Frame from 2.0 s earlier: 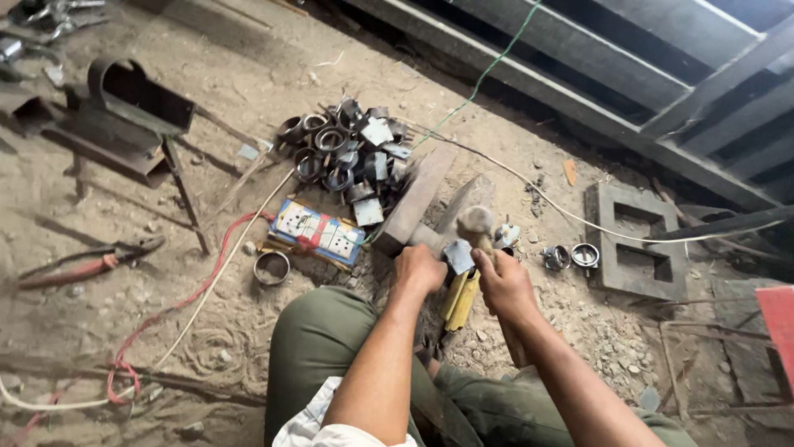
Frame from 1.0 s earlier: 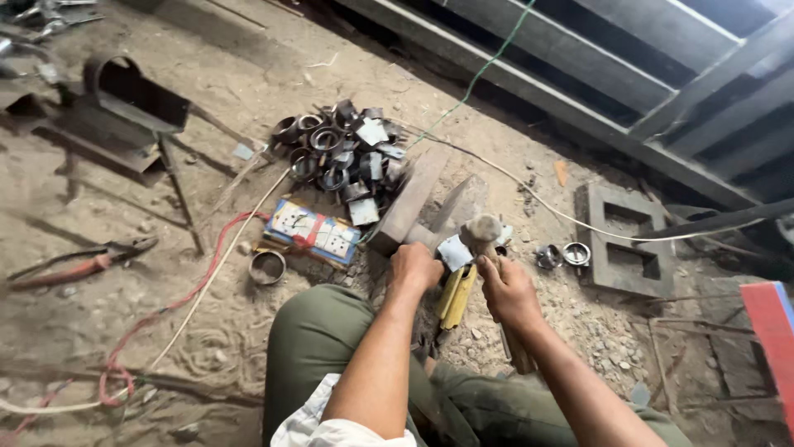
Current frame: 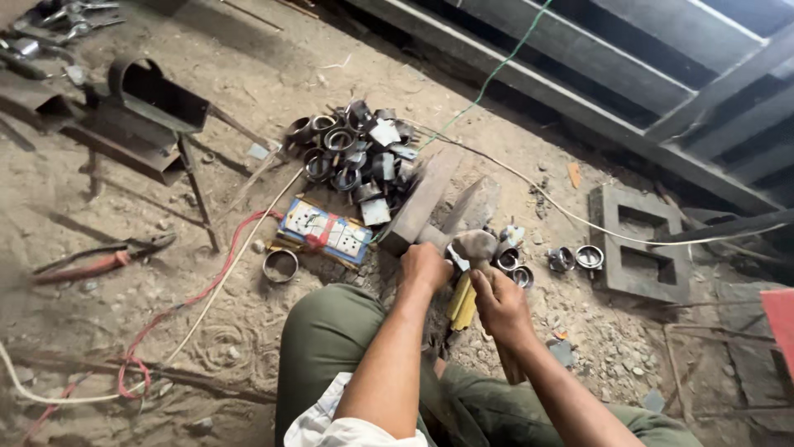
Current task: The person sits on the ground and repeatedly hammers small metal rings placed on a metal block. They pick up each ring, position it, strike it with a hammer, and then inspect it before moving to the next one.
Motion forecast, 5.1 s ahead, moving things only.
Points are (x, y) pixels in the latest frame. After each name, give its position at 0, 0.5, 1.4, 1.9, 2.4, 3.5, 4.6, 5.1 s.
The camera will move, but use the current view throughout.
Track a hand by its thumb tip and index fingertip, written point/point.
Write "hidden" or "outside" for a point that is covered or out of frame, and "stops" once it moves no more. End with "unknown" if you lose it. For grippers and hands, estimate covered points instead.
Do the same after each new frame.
wooden-handled hammer: (483, 271) (480, 258) (471, 257) (480, 256) (492, 257) (530, 379) stops
metal ring with square plate and pin: (457, 258) (457, 257) (452, 262) (457, 259) (462, 256) (524, 326) (510, 323) (509, 325)
left hand: (446, 263)/(436, 260) (444, 266)/(432, 265) (448, 267)/(434, 267) (449, 269)/(435, 267) (449, 267)/(438, 265) (500, 319)/(487, 333) (490, 315)/(474, 326) (496, 319)/(485, 316)
right hand: (471, 270)/(473, 282) (469, 257)/(473, 274) (469, 259)/(476, 274) (471, 258)/(476, 267) (485, 260)/(488, 279) (547, 332)/(539, 314) (533, 331)/(523, 337) (532, 332)/(523, 334)

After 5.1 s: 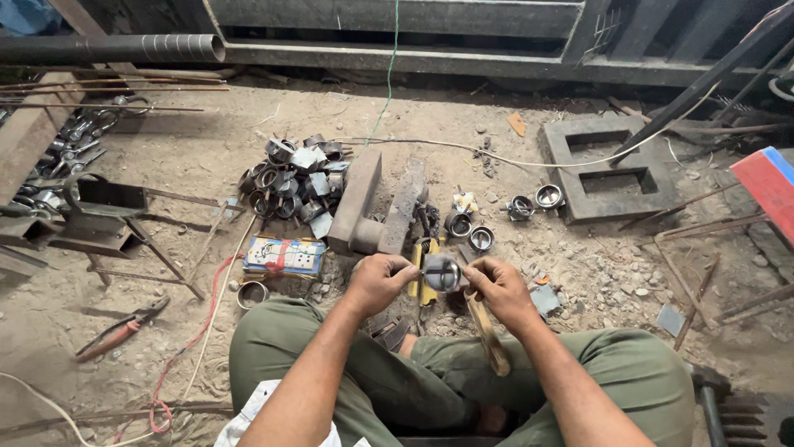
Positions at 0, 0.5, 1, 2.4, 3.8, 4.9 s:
wooden-handled hammer: (481, 323) (481, 323) (481, 323) (481, 323) (473, 312) (404, 244)
metal ring with square plate and pin: (440, 272) (444, 272) (418, 251) hidden hidden hidden
metal ring with square plate and pin: (481, 238) (481, 238) (481, 238) (484, 244) (419, 225) (397, 226)
left hand: (416, 270)/(414, 271) (418, 273)/(413, 277) (393, 246)/(389, 250) (403, 242)/(402, 243) (403, 246)/(406, 250) (392, 244)/(381, 250)
right hand: (467, 271)/(464, 276) (469, 264)/(463, 271) (470, 262)/(465, 252) (477, 261)/(493, 229) (456, 276)/(468, 261) (410, 248)/(413, 259)

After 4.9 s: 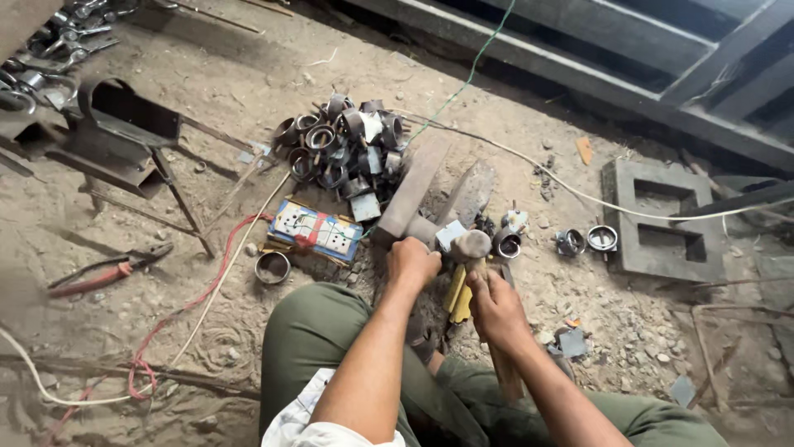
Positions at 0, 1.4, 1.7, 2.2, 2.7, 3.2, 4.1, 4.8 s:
wooden-handled hammer: (478, 271) (469, 243) (470, 240) (477, 231) (477, 232) (480, 236) (496, 253) (489, 256)
right hand: (477, 275)/(474, 285) (468, 245)/(470, 265) (466, 243)/(470, 263) (472, 231)/(473, 253) (477, 235)/(480, 254) (477, 235)/(481, 255) (488, 253)/(488, 274) (485, 254)/(483, 273)

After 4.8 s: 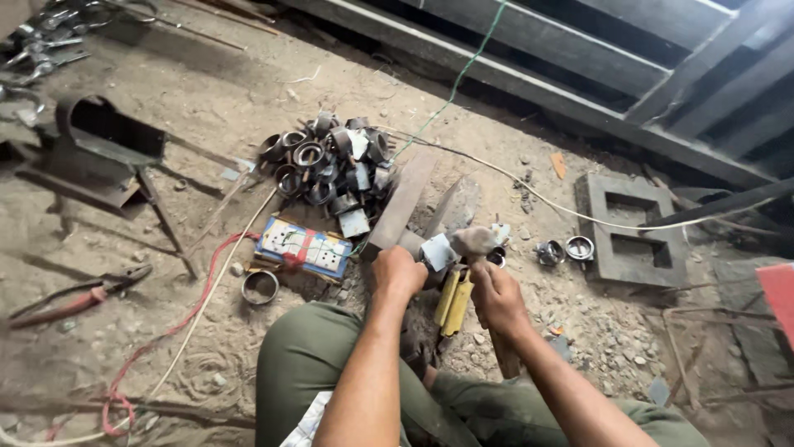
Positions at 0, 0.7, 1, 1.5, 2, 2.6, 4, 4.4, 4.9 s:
wooden-handled hammer: (479, 267) (482, 265) (485, 267) (484, 275) (475, 280) (508, 325) (508, 374) stops
metal ring with square plate and pin: (437, 253) (437, 252) (442, 250) (441, 248) (439, 246) (438, 250) (501, 304) stops
left hand: (417, 266)/(407, 264) (420, 264)/(409, 262) (418, 265)/(408, 263) (417, 266)/(407, 263) (418, 265)/(407, 263) (420, 264)/(405, 263) (473, 292)/(471, 313) (501, 311)/(474, 297) (498, 311)/(471, 294)
right hand: (476, 264)/(473, 283) (489, 256)/(479, 279) (484, 256)/(475, 278) (481, 271)/(475, 290) (466, 279)/(464, 299) (500, 316)/(498, 333) (526, 313)/(518, 311) stops

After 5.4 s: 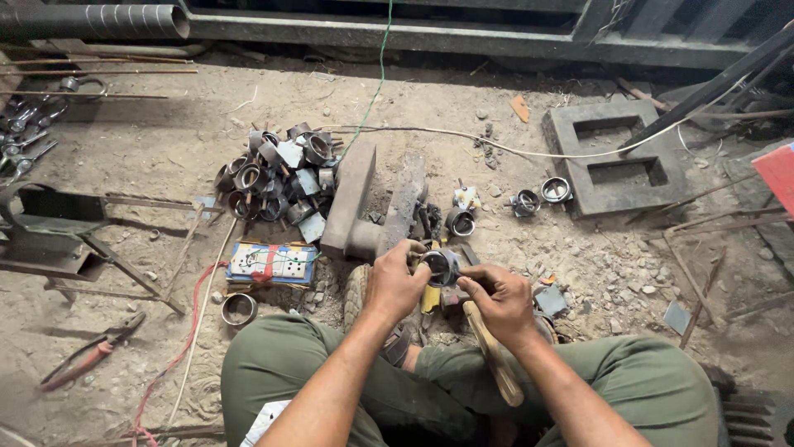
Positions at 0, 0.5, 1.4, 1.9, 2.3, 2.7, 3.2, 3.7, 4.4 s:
metal ring with square plate and pin: (439, 267) (447, 265) (448, 266) (443, 272) (455, 262) (455, 265) (454, 267) (451, 263) (451, 262)
left hand: (425, 266)/(419, 252) (435, 264)/(434, 261) (439, 267)/(435, 260) (435, 266)/(431, 263) (414, 255)/(413, 234) (420, 263)/(418, 257) (424, 260)/(418, 271) (422, 266)/(418, 254) (424, 265)/(416, 254)
right hand: (463, 280)/(463, 272) (470, 274)/(467, 269) (470, 273)/(469, 268) (466, 276)/(465, 270) (483, 267)/(477, 262) (483, 264)/(477, 261) (484, 260)/(476, 281) (475, 267)/(473, 263) (476, 269)/(473, 271)

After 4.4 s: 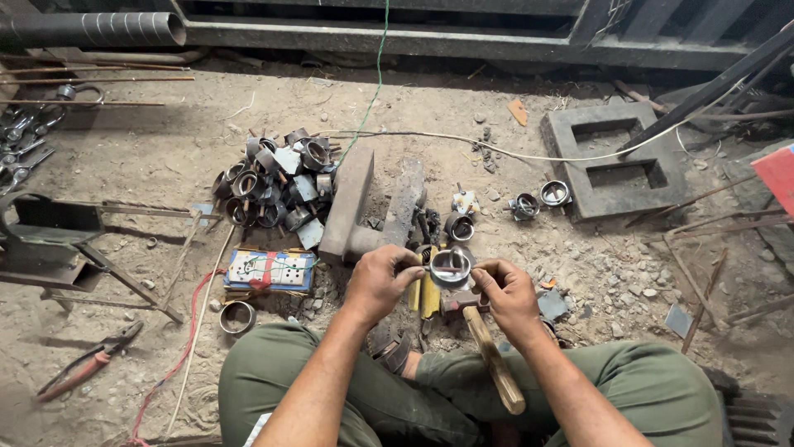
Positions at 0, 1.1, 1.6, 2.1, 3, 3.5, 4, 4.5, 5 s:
metal ring with square plate and pin: (450, 267) (450, 276) (450, 275) (446, 277) (395, 226) (320, 164) (309, 169) stops
left hand: (423, 270)/(415, 260) (425, 288)/(418, 276) (426, 281)/(419, 272) (425, 270)/(415, 262) (374, 243)/(375, 243) (315, 184)/(317, 182) (360, 224)/(355, 209) (403, 244)/(399, 247) (398, 248)/(394, 230)
right hand: (476, 274)/(473, 276) (476, 275)/(473, 274) (476, 272)/(472, 270) (471, 275)/(463, 280) (476, 271)/(470, 267) (481, 269)/(475, 266) (473, 270)/(464, 267) (536, 244)/(526, 246) (525, 225)/(534, 212)

